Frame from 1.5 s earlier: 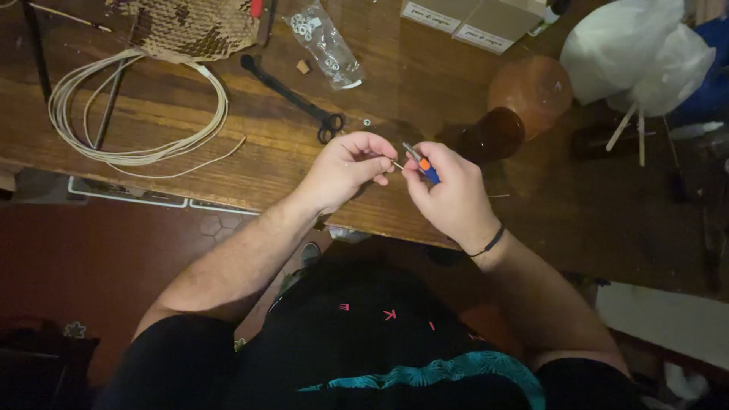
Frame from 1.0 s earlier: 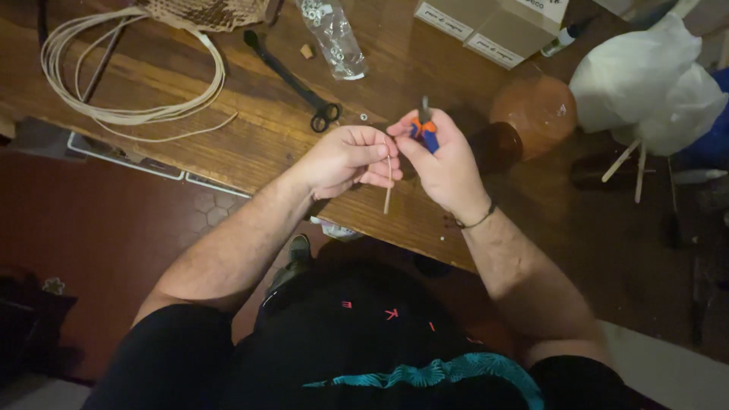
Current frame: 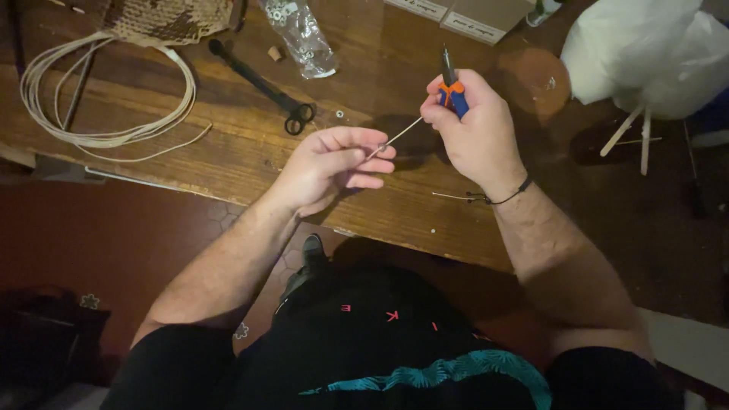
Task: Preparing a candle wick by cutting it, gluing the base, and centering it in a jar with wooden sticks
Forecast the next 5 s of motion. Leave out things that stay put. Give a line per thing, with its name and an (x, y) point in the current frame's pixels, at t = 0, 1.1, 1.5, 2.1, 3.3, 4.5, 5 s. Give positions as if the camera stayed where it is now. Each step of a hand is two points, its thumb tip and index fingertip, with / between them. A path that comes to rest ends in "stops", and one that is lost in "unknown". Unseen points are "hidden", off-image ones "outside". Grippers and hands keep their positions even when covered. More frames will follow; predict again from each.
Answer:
orange and blue pliers: (452, 90) (440, 155) (396, 175) (392, 177) (422, 189) (525, 194) (527, 200)
short cut wick: (395, 138) (364, 109) (368, 110) (386, 121) (387, 134) (399, 116) (394, 112)
left hand: (366, 157)/(384, 140) (352, 162)/(360, 145) (356, 164)/(364, 148) (367, 169)/(375, 158) (361, 178)/(369, 171) (367, 144)/(374, 140) (313, 90)/(318, 86)
right hand: (429, 108)/(432, 92) (423, 160)/(415, 143) (390, 179)/(390, 163) (382, 184)/(387, 172) (399, 199)/(398, 178) (510, 194)/(524, 183) (501, 201)/(521, 179)

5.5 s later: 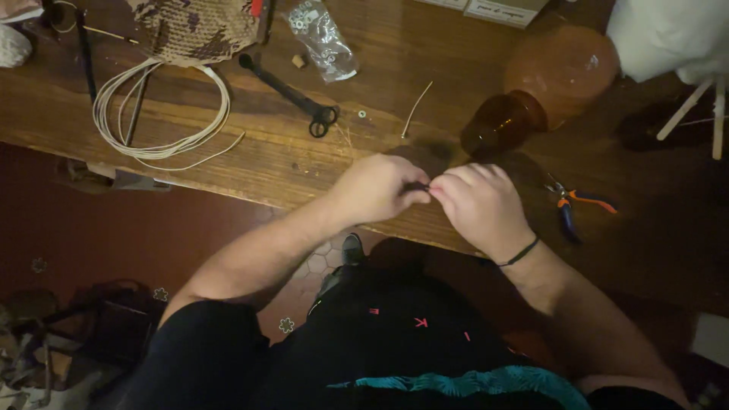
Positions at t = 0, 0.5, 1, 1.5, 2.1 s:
short cut wick: (429, 188) (419, 183) (411, 194) (422, 195) (450, 202)
left hand: (427, 197)/(426, 186) (392, 184)/(386, 185) (398, 195)/(397, 195) (389, 196)/(388, 196) (356, 113)/(355, 119)
right hand: (436, 191)/(439, 186) (433, 185)/(433, 181) (436, 200)/(436, 195) (455, 211)/(461, 191) (477, 212)/(479, 210)

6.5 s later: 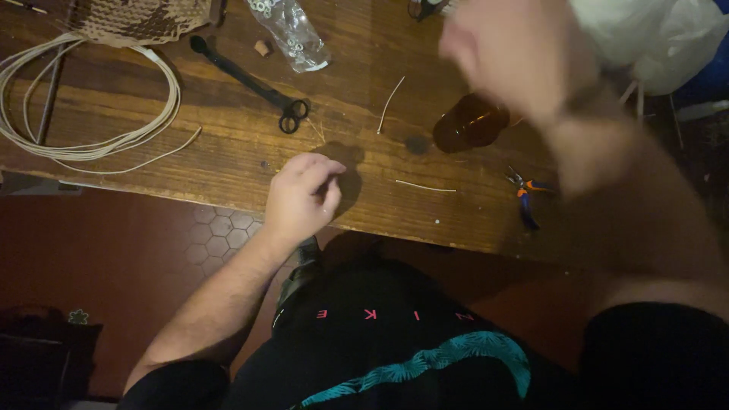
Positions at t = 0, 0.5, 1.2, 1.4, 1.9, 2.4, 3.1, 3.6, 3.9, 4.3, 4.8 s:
short cut wick: (426, 187) (416, 184) (393, 175) (389, 178) (391, 173) (397, 164) (381, 140) (385, 127) (403, 140) (415, 182) (420, 181)
small round metal wick tab: hidden hidden (375, 169) (374, 170) hidden hidden (393, 162) hidden hidden hidden (395, 213)
left hand: (333, 181)/(341, 171) (366, 174)/(361, 155) (378, 170)/(378, 150) (376, 170)/(379, 152) (382, 163)/(371, 134) (400, 213)/(401, 140) (369, 170)/(379, 122) (396, 186)/(406, 154) (389, 189)/(402, 172) (397, 220)/(413, 206) (400, 224)/(419, 204)

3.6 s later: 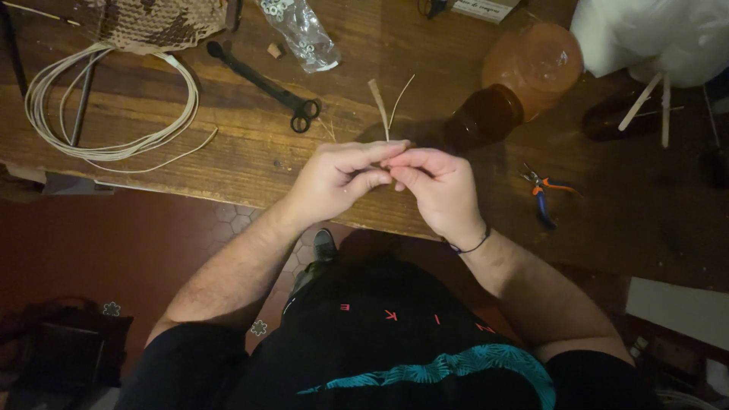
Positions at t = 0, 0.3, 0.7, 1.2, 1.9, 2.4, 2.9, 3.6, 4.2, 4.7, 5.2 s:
orange and blue pliers: (540, 188) (540, 188) (540, 188) (540, 188) (529, 199) (437, 186) (424, 187) (418, 193) (410, 191) (514, 195) (514, 198)
short cut wick: (383, 120) (399, 132) (413, 175) (417, 173) (392, 127) (408, 137) (407, 137) (404, 141) (395, 142) (386, 150) (418, 229)
small round metal wick tab: hidden hidden hidden (392, 204) (382, 173) (394, 184) (396, 182) (395, 184) (388, 180) hidden hidden
left hand: (394, 178)/(403, 146) (386, 181)/(399, 164) (394, 212)/(410, 198) (396, 215)/(416, 196) (390, 177)/(401, 156) (403, 187)/(415, 168) (403, 188)/(415, 168) (401, 189)/(410, 173) (397, 187)/(405, 171) (382, 194)/(386, 191) (390, 259)/(391, 259)
right hand: (393, 168)/(393, 160) (426, 156)/(412, 149) (425, 142)/(419, 139) (429, 146)/(422, 135) (523, 220)/(531, 185) (438, 193)/(427, 177) (426, 189)/(411, 178) (417, 199)/(418, 195) (410, 197)/(411, 188) (502, 200)/(521, 178) (434, 229)/(432, 220)

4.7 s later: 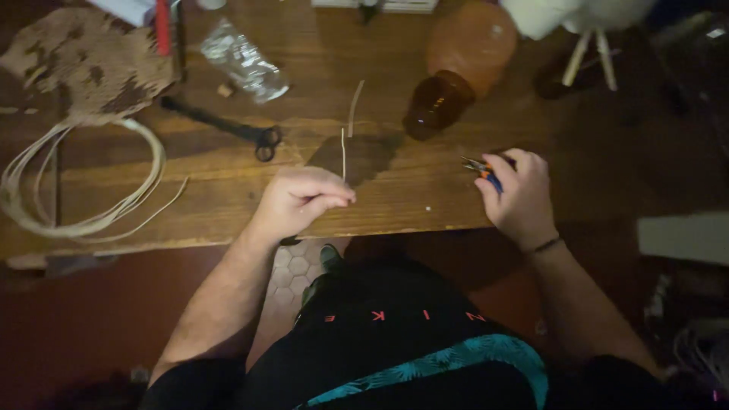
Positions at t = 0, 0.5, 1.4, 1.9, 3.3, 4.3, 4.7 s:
short cut wick: (344, 162) (389, 227) (443, 206) (531, 204) (378, 214) (297, 196) (321, 147)
small round metal wick tab: hidden hidden hidden hidden (352, 206) (296, 194) (321, 145)
left hand: (352, 203)/(355, 199) (373, 263)/(375, 264) (413, 219)/(418, 215) (496, 219)/(502, 215) (367, 214)/(363, 206) (299, 204)/(300, 196) (323, 153)/(321, 150)
right hand: (475, 180)/(488, 154) (409, 224)/(405, 216) (524, 198)/(526, 195) (593, 187)/(592, 186) (395, 209)/(394, 208) outside outside

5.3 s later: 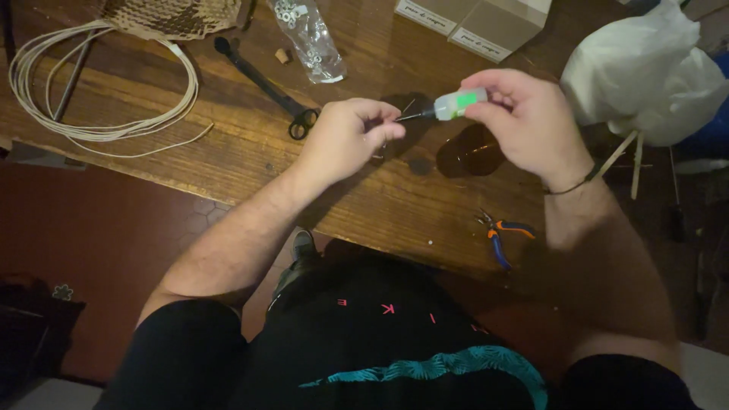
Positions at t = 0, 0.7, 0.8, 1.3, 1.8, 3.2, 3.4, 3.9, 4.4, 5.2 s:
short cut wick: (382, 149) (371, 159) (371, 159) hidden hidden (392, 157) (393, 176) (390, 182) (391, 139) (412, 116)
small round metal wick tab: hidden hidden hidden hidden hidden (394, 156) (414, 146) (413, 154) (395, 137) (415, 113)
glue bottle with green label: (453, 105) (460, 127) (468, 126) (471, 116) (485, 116) (449, 156) (435, 170) (446, 173) (496, 135) (482, 64)
left hand: (404, 131)/(398, 119) (389, 109)/(379, 123) (386, 109)/(379, 125) (415, 142)/(409, 139) (373, 158)/(369, 157) (397, 162)/(393, 160) (410, 158)/(417, 155) (409, 167)/(410, 170) (392, 150)/(393, 139) (406, 121)/(407, 120)
right hand: (465, 108)/(461, 89) (468, 136)/(475, 111) (482, 134)/(488, 111) (498, 123)/(488, 114) (512, 123)/(506, 113) (479, 139)/(448, 144) (465, 151)/(439, 147) (479, 148)/(448, 149) (503, 142)/(494, 116) (501, 44)/(534, 102)

